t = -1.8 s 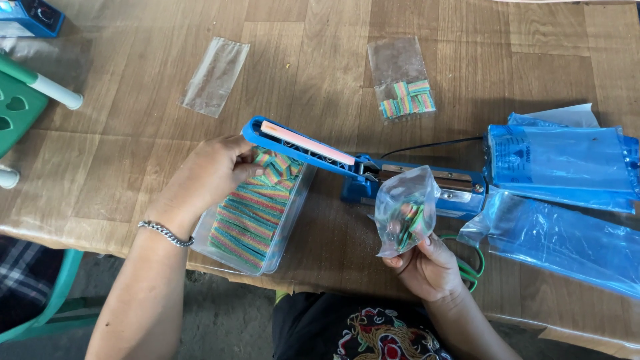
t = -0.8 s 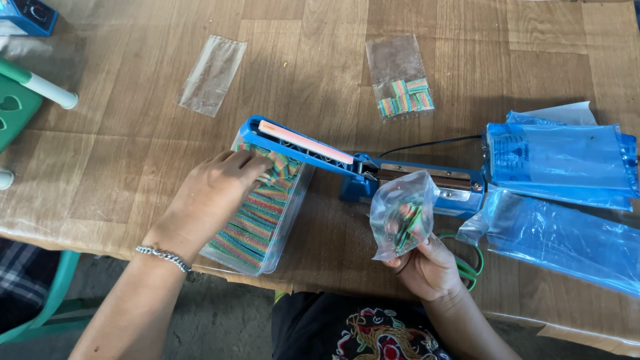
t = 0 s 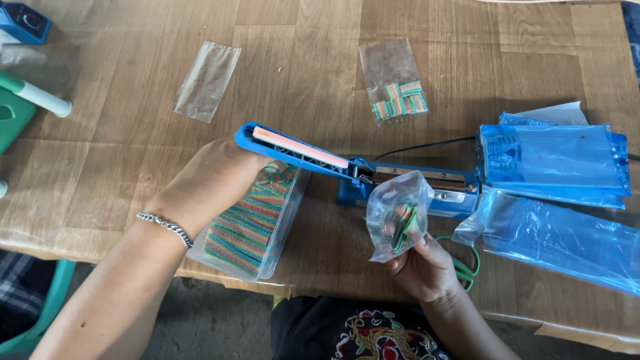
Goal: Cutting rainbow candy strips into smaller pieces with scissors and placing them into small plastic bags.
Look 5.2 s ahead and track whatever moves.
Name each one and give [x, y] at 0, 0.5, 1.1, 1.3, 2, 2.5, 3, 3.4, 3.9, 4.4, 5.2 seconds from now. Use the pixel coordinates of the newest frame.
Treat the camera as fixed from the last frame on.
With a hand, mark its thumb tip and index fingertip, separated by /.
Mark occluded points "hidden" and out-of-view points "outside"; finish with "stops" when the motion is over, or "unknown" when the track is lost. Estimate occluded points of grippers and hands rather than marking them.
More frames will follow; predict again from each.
small clear plastic bag: [398, 217] [377, 226] [391, 211] [400, 208] [427, 197] [392, 240] [430, 211] [350, 215] [366, 217] [473, 171] [385, 92]
cut rainbow candy pieces: [264, 191] [266, 199] [379, 205] [402, 197] hidden hidden hidden hidden hidden hidden hidden
left hand: [246, 171]/[267, 167] [265, 211]/[261, 200] [381, 224]/[372, 198] [399, 215]/[392, 185] [414, 211]/[404, 211] [339, 218]/[367, 252] [348, 241]/[344, 158] [366, 257]/[356, 209] [382, 259]/[373, 235] [377, 273]/[380, 245] [346, 283]/[352, 262]
right hand: [414, 238]/[398, 217] [406, 241]/[393, 216] [405, 239]/[393, 215] [406, 240]/[398, 217] [418, 245]/[392, 212] [393, 281]/[375, 238] [389, 257]/[386, 227] [391, 260]/[388, 220] [400, 262]/[395, 226] [485, 197]/[493, 191] [392, 113]/[391, 113]

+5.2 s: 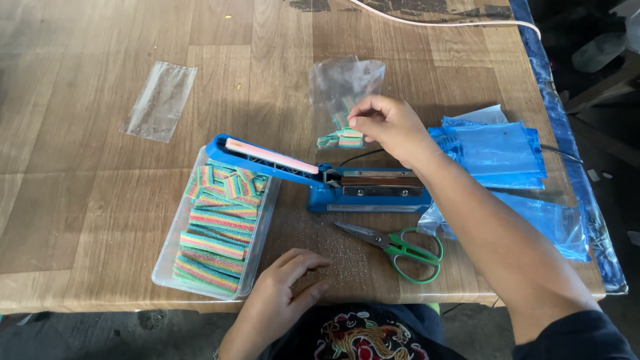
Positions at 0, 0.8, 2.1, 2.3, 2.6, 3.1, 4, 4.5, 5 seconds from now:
small clear plastic bag: [343, 103] [415, 86] [303, 241] [306, 239] [346, 242] [341, 252] [232, 195] stops
clear tub of rainbow candy strips: [218, 224] [218, 224] [218, 224] [218, 224] [218, 224] [216, 226] [131, 204] stops
left hand: [327, 284]/[330, 264] [312, 281]/[314, 259] [289, 290]/[280, 268] [285, 289]/[274, 261] [251, 306]/[204, 281] [251, 272]/[198, 267] [185, 242]/[115, 243] [185, 244]/[138, 244] [184, 248]/[134, 246]
right hand: [351, 121]/[351, 121] [423, 101]/[426, 85] [321, 248]/[314, 251] [323, 245]/[315, 246] [360, 251]/[348, 253] [355, 262]/[344, 266] [242, 191]/[241, 195] [236, 199]/[253, 155] [244, 218]/[250, 168]

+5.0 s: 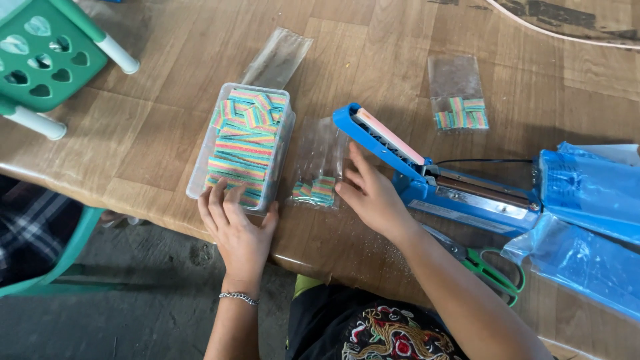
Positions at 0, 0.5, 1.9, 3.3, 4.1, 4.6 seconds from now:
stack of cut rainbow candy pieces: hidden hidden [234, 108] [249, 133] [268, 119] [262, 101]
left hand: [274, 199]/[241, 184] [205, 128]/[200, 144] [244, 118]/[243, 101] [244, 143]/[259, 125] [264, 125]/[283, 106] [246, 108]/[258, 102]
right hand: [339, 187]/[353, 143] [462, 242]/[456, 241] [593, 242]/[591, 233] [570, 232]/[566, 226] [571, 236]/[566, 229] [578, 237]/[573, 227]

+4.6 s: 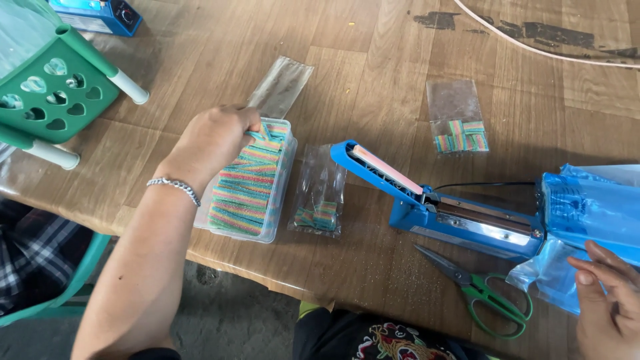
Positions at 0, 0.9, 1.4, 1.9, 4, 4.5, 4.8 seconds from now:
long blue plastic bag package: [550, 273] [550, 273] [550, 273] [550, 273] outside outside outside
left hand: [244, 140]/[255, 135] [239, 137]/[238, 135] [247, 143]/[264, 121] [245, 137]/[247, 128] unknown
right hand: [581, 270]/[576, 258] [580, 269]/[575, 257] [581, 268]/[576, 258] [581, 266]/[575, 256] outside outside outside

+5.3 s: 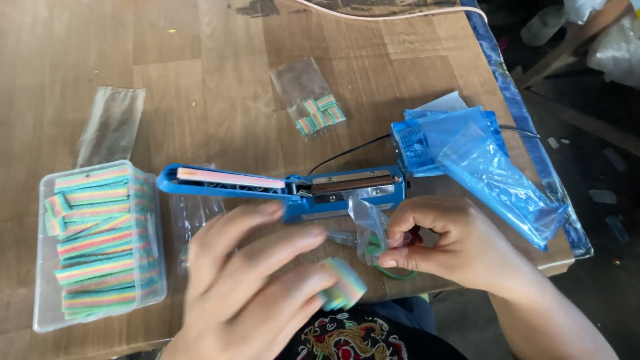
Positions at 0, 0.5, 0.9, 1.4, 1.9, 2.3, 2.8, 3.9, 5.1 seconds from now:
small clear plastic bag: [368, 225] [376, 231] [381, 233] [402, 231] [425, 229] [435, 221] [432, 218] [380, 233] [379, 234]
stack of cut rainbow candy pieces: [342, 284] [379, 254] [380, 251] [389, 240] [396, 230] [421, 218] hidden [365, 245] [365, 245]
cut rainbow candy pieces: [55, 215] [55, 215] [55, 215] [55, 215] [55, 215] [55, 215] [55, 215] [55, 206] [52, 229]
left hand: [323, 291]/[322, 275] [371, 230]/[357, 238] [375, 257]/[366, 236] [396, 222]/[386, 211] [399, 250]/[390, 225] [390, 220]/[401, 215] [403, 229]/[389, 223] [36, 216]/[56, 193] [60, 237]/[53, 223]
right hand: [379, 261]/[397, 252] [382, 258]/[389, 248] [383, 261]/[394, 249] [383, 253]/[394, 244] [418, 234]/[416, 222] [451, 224]/[442, 216] [457, 212]/[450, 202] [418, 226]/[411, 219] [419, 225]/[411, 217]

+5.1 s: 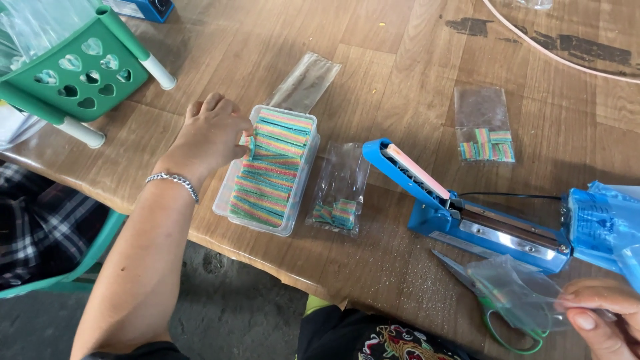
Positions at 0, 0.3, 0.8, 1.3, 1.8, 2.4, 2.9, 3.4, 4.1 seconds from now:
small clear plastic bag: [515, 292] [516, 297] [519, 292] [517, 298] [518, 297] [525, 296] [526, 299] [509, 296] [513, 300]
cut rainbow candy pieces: [247, 145] [253, 137] [250, 137] hidden hidden hidden hidden [248, 137] [267, 141]
left hand: [246, 153]/[247, 141] [250, 142]/[246, 137] [252, 125]/[255, 128] [238, 135]/[244, 139] [238, 138]/[244, 143] [247, 145]/[242, 144] [243, 140]/[240, 144] [245, 146]/[249, 136] [266, 141]/[267, 140]
right hand: [576, 310]/[568, 297] [576, 306]/[565, 299] [584, 305]/[571, 299] [589, 310]/[574, 304] [587, 305]/[573, 297] [591, 309]/[578, 301] [592, 311]/[577, 301] [579, 306]/[565, 297] [583, 308]/[569, 300]

